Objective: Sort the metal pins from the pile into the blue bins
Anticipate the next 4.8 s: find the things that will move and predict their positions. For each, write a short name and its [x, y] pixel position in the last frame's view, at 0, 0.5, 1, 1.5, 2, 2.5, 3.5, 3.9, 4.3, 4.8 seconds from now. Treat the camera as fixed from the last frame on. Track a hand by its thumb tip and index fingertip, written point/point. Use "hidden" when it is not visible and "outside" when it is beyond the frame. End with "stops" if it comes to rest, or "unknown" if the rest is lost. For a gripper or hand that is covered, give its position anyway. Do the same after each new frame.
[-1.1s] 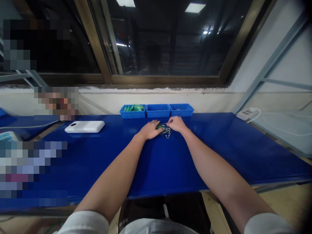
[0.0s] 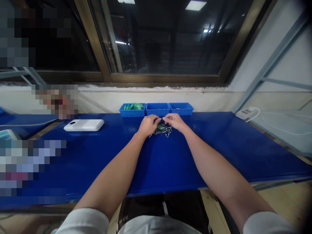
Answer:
blue bin of metal pins: [181, 109] [181, 109] [181, 109] [181, 109] [181, 109] [181, 108] [188, 110] [186, 111] [172, 110] [176, 110]
metal pin: [162, 119] [162, 119] [166, 111] hidden hidden hidden hidden hidden hidden hidden
left hand: [161, 119]/[161, 120] [159, 119]/[160, 120] [153, 117]/[152, 115] [156, 121]/[155, 118] [157, 121]/[156, 119] [157, 121]/[155, 119] [157, 122]/[156, 120] [157, 119]/[157, 117] [165, 119]/[164, 120] [161, 103]/[159, 105]
right hand: [163, 118]/[165, 121] [165, 119]/[164, 118] [171, 114]/[169, 111] [172, 113]/[171, 108] [170, 116]/[170, 110] [176, 113]/[179, 107] [189, 119]/[189, 118] [189, 120]/[188, 121] [178, 122]/[175, 124] [181, 122]/[178, 124]

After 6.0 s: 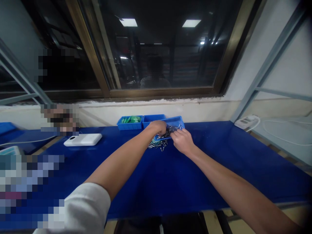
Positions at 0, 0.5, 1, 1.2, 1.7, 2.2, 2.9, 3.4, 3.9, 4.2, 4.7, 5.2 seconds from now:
blue bin of metal pins: [169, 127] [170, 127] [174, 126] [174, 126] [171, 126] [172, 121] [173, 121] [173, 121] [175, 121] [176, 120] [178, 119] [181, 118]
right hand: [175, 136]/[173, 139] [177, 136]/[175, 138] [178, 135]/[177, 138] [179, 135]/[177, 138] [177, 135]/[176, 138] [176, 130]/[176, 132] [177, 130]/[176, 132] [178, 130]/[177, 133] [180, 129]/[179, 130] [181, 129]/[181, 130] [183, 128]/[182, 130] [185, 126]/[185, 129]

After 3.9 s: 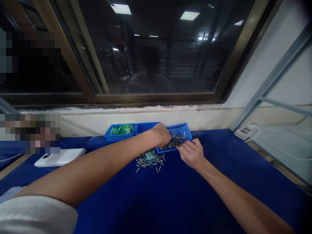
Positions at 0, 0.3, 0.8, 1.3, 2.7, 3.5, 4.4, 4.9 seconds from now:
blue bin of metal pins: [174, 138] [175, 137] [178, 136] [180, 135] [176, 144] [178, 145] [190, 133] [177, 129]
left hand: [165, 145]/[169, 145] [162, 142]/[165, 144] [163, 142]/[163, 144] [165, 134]/[169, 137] [172, 147]/[170, 134] [170, 144]/[173, 139] [116, 125]/[118, 120] [53, 150]/[59, 143]
right hand: [179, 147]/[178, 148] [181, 147]/[180, 148] [183, 146]/[181, 147] [186, 144]/[185, 146] [184, 152]/[183, 153] [186, 153]/[185, 156] [193, 143]/[197, 143] [179, 134]/[181, 132]

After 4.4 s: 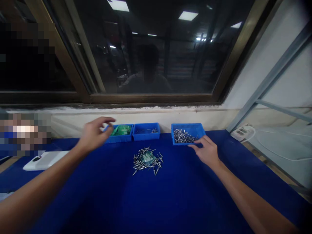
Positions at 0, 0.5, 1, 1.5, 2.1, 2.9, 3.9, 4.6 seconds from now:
blue bin of metal pins: [188, 135] [175, 130] stops
left hand: [113, 126]/[114, 121] [44, 153]/[51, 145] unknown
right hand: [191, 145]/[195, 145] [177, 135]/[179, 133] [179, 137]/[181, 129] [176, 136]/[179, 128] [171, 141]/[173, 133] [151, 156]/[148, 151] [150, 156]/[148, 152] [150, 153]/[152, 150]

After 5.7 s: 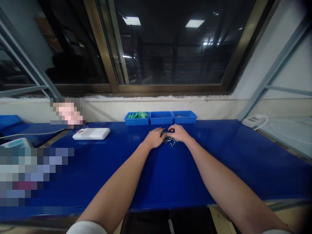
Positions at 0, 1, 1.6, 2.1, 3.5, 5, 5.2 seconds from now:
small green plastic packet: hidden hidden [163, 130] [165, 129] hidden [136, 114] [136, 114]
left hand: [166, 134]/[165, 130] [166, 134]/[164, 126] [167, 133]/[163, 123] [164, 129]/[164, 129] unknown

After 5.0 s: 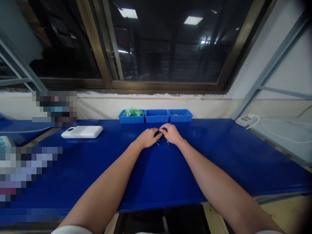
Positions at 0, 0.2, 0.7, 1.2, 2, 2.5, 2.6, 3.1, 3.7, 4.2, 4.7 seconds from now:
metal pin: hidden [160, 127] [159, 128] [161, 127] [168, 112] hidden hidden hidden hidden hidden hidden
left hand: [162, 135]/[162, 132] [161, 132]/[163, 127] [161, 131]/[162, 130] [161, 128]/[160, 130] [154, 129]/[152, 122] [157, 130]/[153, 124] [160, 133]/[155, 125] [167, 142]/[163, 129] [167, 139]/[163, 131] [166, 133]/[164, 128] [160, 126]/[160, 128]
right hand: [161, 130]/[160, 131] [161, 127]/[161, 126] [160, 130]/[161, 127] [162, 128]/[162, 126] [167, 124]/[167, 114] [171, 123]/[170, 120] [166, 127]/[167, 124] [161, 129]/[161, 129] [162, 129]/[162, 131] [163, 124]/[163, 126] [164, 123]/[164, 127]

